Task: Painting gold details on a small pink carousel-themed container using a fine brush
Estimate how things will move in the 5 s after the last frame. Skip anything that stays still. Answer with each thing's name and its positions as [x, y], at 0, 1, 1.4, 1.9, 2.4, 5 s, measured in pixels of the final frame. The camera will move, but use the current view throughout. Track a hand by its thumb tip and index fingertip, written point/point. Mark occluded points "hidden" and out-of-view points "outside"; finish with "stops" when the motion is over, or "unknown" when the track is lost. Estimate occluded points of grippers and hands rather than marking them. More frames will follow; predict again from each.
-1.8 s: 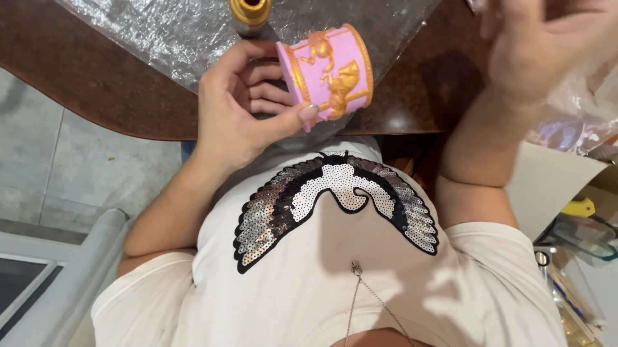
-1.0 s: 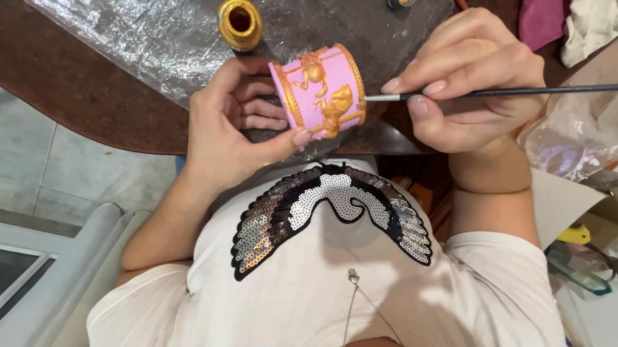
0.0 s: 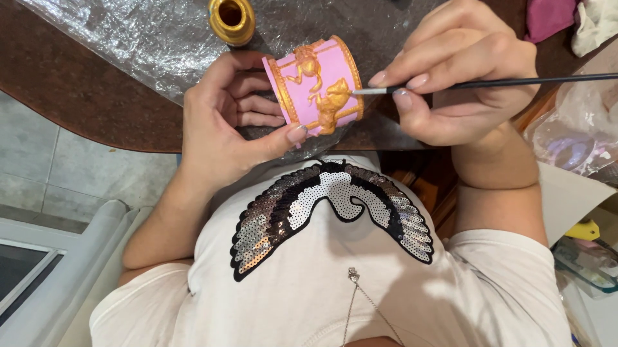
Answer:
pink and gold carousel container: [313, 88] [316, 88] [315, 89] [315, 90] [315, 92] [331, 108]
fine black-handled paintbrush: [483, 84] [483, 95] [482, 102] [478, 141] [462, 164] hidden
left hand: [303, 133]/[271, 67] [304, 133]/[272, 67] [304, 134]/[271, 68] [306, 136]/[271, 69] [307, 138]/[270, 73] [323, 162]/[286, 72]
right hand: [395, 85]/[424, 84] [397, 90]/[427, 90] [392, 94]/[423, 97] [383, 115]/[413, 121] [378, 136]/[390, 132] outside/[530, 21]

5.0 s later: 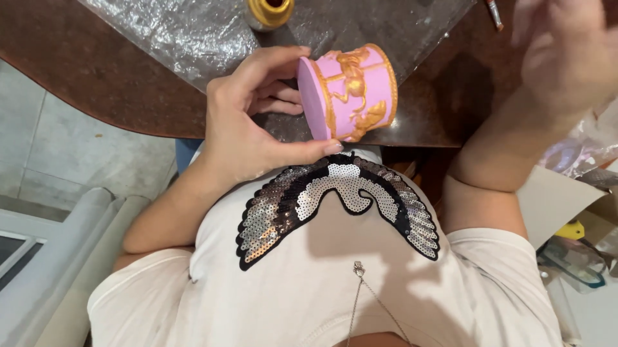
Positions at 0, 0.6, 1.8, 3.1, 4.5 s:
pink and gold carousel container: [348, 94] [338, 92] [313, 92] [316, 90] [315, 104]
fine black-handled paintbrush: hidden [481, 155] [464, 177] [452, 169] [432, 192]
left hand: [336, 150]/[304, 54] [334, 144]/[293, 47] [340, 144]/[277, 58] [338, 133]/[279, 57] [340, 141]/[276, 59]
right hand: [573, 2]/[541, 22] [408, 146]/[417, 146] [404, 147]/[406, 152] [390, 137]/[393, 144] [371, 180]/[382, 157]

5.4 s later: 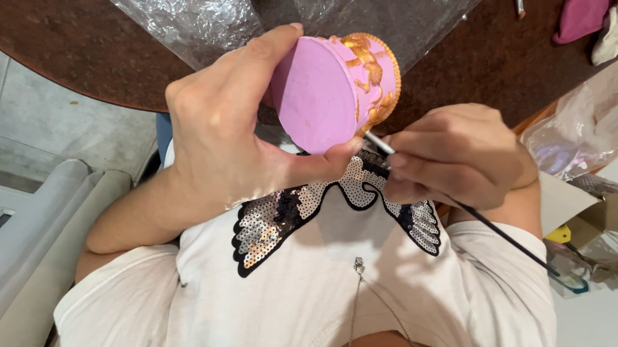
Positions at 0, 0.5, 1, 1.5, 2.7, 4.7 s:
pink and gold carousel container: [337, 92] [332, 90] [328, 85] [330, 87] [330, 87] [375, 71]
fine black-handled paintbrush: [458, 202] [506, 167] [458, 199] [453, 200] [461, 194] hidden
left hand: [359, 138]/[295, 34] [343, 130]/[295, 39] [342, 124]/[288, 37] [339, 125]/[287, 36] [349, 128]/[292, 34] [352, 146]/[316, 36]
right hand: [386, 170]/[400, 158] [447, 164]/[452, 149] [385, 162]/[396, 154] [386, 160]/[391, 148] [387, 155]/[400, 153] unknown

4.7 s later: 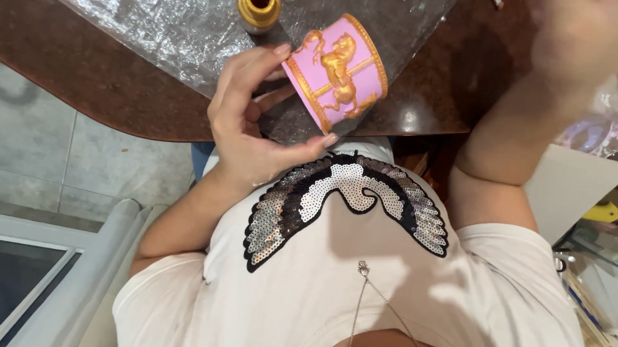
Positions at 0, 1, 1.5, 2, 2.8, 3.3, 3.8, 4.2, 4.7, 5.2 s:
pink and gold carousel container: [336, 73] [319, 68] [317, 71] [316, 71] [316, 73] [317, 73] [318, 72] [317, 72] [320, 69] [322, 68]
fine black-handled paintbrush: hidden [439, 143] [424, 144] [418, 145] [419, 146] [420, 147] [421, 148] [418, 151] [416, 153] [404, 161]
left hand: [332, 137]/[282, 55] [331, 126]/[261, 57] [331, 122]/[261, 62] [329, 121]/[259, 62] [329, 123]/[259, 65] [330, 123]/[261, 65] [331, 124]/[262, 64] [332, 122]/[260, 63] [333, 124]/[262, 58] [334, 124]/[263, 51]

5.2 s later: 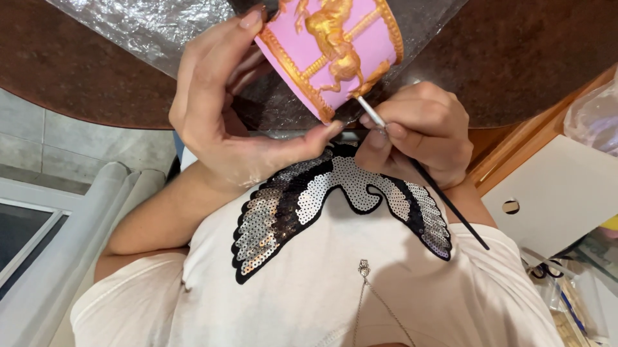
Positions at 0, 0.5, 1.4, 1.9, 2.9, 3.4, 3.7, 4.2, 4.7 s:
pink and gold carousel container: [330, 48] [333, 49] [334, 51] [334, 54] [331, 56] [325, 62] [322, 64] [323, 71] [316, 67]
fine black-handled paintbrush: [423, 172] [422, 172] [428, 171] [433, 172] [417, 173] [497, 167] [544, 157] [434, 201] [421, 194]
left hand: [341, 120]/[253, 22] [341, 121]/[255, 26] [341, 117]/[255, 29] [340, 119]/[255, 31] [336, 117]/[252, 33] [319, 131]/[241, 19] [306, 134]/[244, 23] [315, 136]/[252, 27] [310, 134]/[246, 27]
right hand: [379, 128]/[383, 124] [377, 129]/[382, 126] [385, 124]/[396, 124] [392, 137]/[401, 129] [375, 138]/[383, 137] [489, 150]/[503, 138] [517, 131]/[512, 111] [385, 146]/[385, 165] [375, 137]/[373, 156]

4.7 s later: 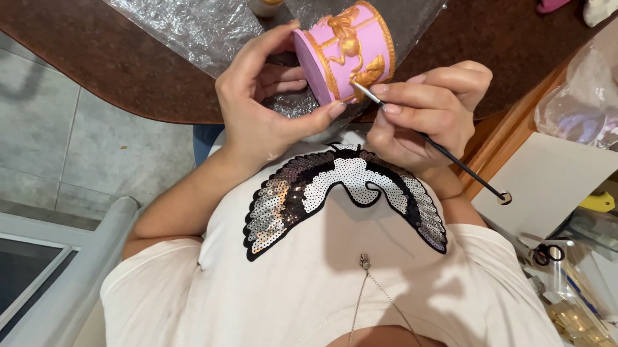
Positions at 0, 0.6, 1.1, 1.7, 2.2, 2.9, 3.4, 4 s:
pink and gold carousel container: [346, 53] [346, 53] [346, 53] [346, 52] [345, 53] [344, 52] [343, 54] [376, 25]
fine black-handled paintbrush: [430, 141] [429, 142] [429, 140] [402, 143] [394, 140] [402, 141] [425, 147] [518, 61]
left hand: [340, 107]/[297, 26] [341, 106]/[297, 27] [342, 108]/[297, 26] [342, 106]/[294, 26] [340, 106]/[293, 26] [340, 107]/[292, 26] [336, 109]/[289, 27] [344, 77]/[326, 5]
right hand: [391, 102]/[391, 113] [392, 103]/[390, 114] [391, 105]/[392, 113] [384, 119]/[392, 121] [378, 118]/[387, 123] [385, 121]/[392, 123] [412, 122]/[420, 126] [520, 31]/[510, 48]

